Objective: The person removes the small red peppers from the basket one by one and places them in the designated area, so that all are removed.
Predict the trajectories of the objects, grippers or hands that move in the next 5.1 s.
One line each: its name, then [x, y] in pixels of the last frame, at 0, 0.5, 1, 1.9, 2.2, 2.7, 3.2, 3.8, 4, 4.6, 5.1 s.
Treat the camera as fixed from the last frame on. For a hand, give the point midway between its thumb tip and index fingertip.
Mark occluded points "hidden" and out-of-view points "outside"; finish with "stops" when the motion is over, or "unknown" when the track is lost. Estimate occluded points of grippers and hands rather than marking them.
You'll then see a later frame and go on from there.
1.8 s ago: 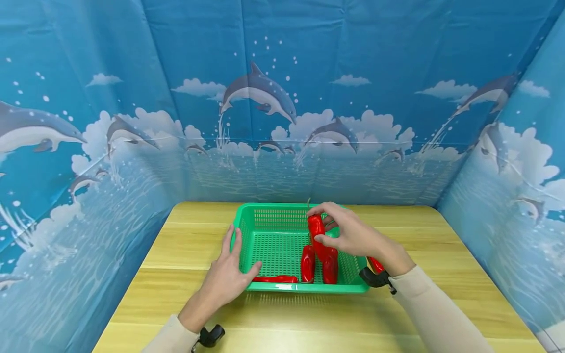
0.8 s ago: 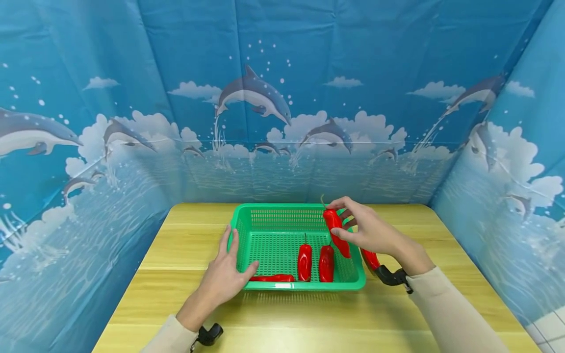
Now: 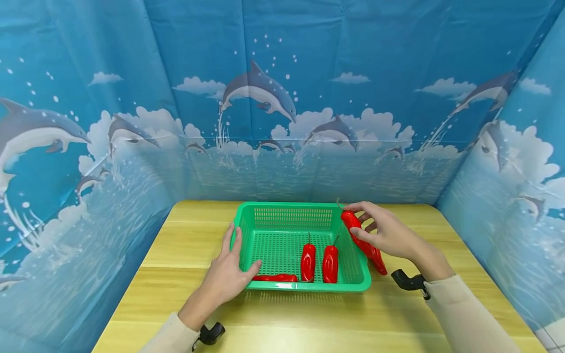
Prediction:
small red pepper: [357, 233] [367, 234] [373, 234] [383, 239] [383, 240] [388, 246] [391, 251] [393, 254] [394, 253] [390, 254] [390, 256]
right hand: [356, 220] [365, 220] [372, 219] [381, 224] [383, 227] [387, 231] [391, 237] stops

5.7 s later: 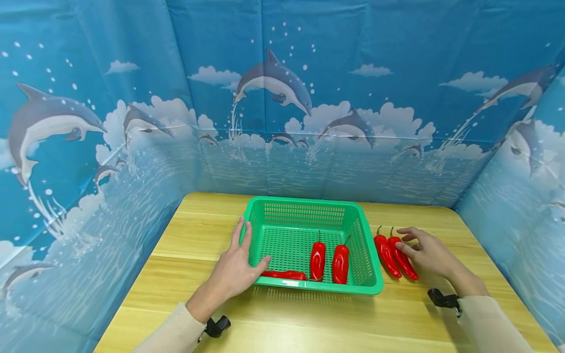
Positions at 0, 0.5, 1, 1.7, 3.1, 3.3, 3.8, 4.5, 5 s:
small red pepper: [402, 258] [413, 260] stops
right hand: [405, 238] [403, 233] [394, 228] [372, 228] [342, 241] [340, 244] [335, 249] [327, 255] [319, 257]

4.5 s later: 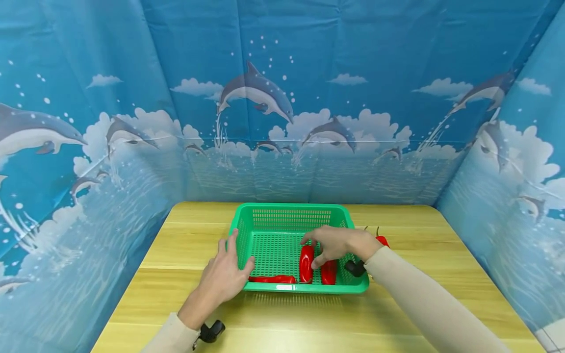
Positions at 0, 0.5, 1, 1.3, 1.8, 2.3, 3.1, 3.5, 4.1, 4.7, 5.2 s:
small red pepper: [306, 265] [304, 265] [305, 265] [305, 265] [305, 264] [307, 262] [306, 260] [307, 257] [308, 250] [310, 244] [313, 241]
right hand: [314, 257] [307, 259] [303, 261] [303, 261] [304, 259] [305, 255] [305, 249] [304, 246] [304, 238] [308, 229] [314, 226]

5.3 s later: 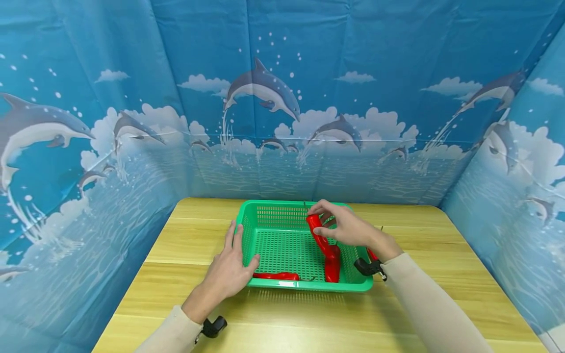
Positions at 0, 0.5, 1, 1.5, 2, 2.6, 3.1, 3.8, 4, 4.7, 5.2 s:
small red pepper: [320, 237] [324, 236] [328, 236] [333, 234] [338, 232] [343, 231] [349, 230] [359, 232] [362, 233] [374, 233] [386, 236]
right hand: [319, 223] [322, 222] [326, 219] [330, 217] [336, 215] [341, 214] [350, 213] [360, 214] [363, 214] [376, 215] [386, 218]

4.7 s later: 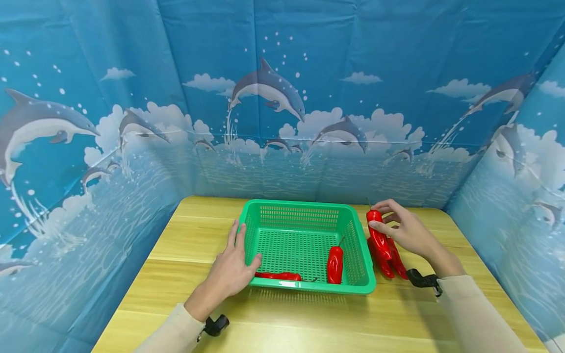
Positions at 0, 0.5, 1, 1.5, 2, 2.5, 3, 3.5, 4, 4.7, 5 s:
small red pepper: [378, 235] [389, 238] [398, 243] [403, 248] [406, 251] [409, 252] [409, 257] stops
right hand: [379, 217] [390, 220] [397, 224] [403, 229] [405, 232] [408, 235] [408, 239] stops

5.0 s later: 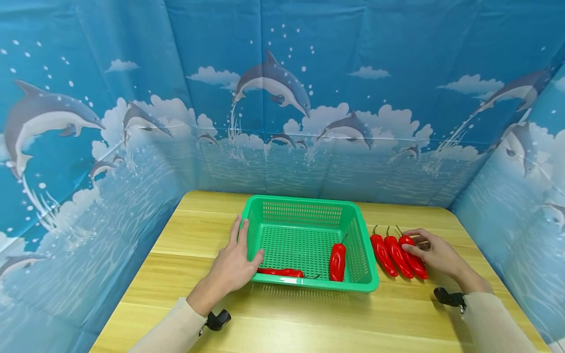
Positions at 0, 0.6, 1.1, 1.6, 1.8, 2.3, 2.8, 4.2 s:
right hand: [411, 241] [413, 240] [413, 240] [412, 240] [413, 239] [414, 238] [415, 235] [399, 231]

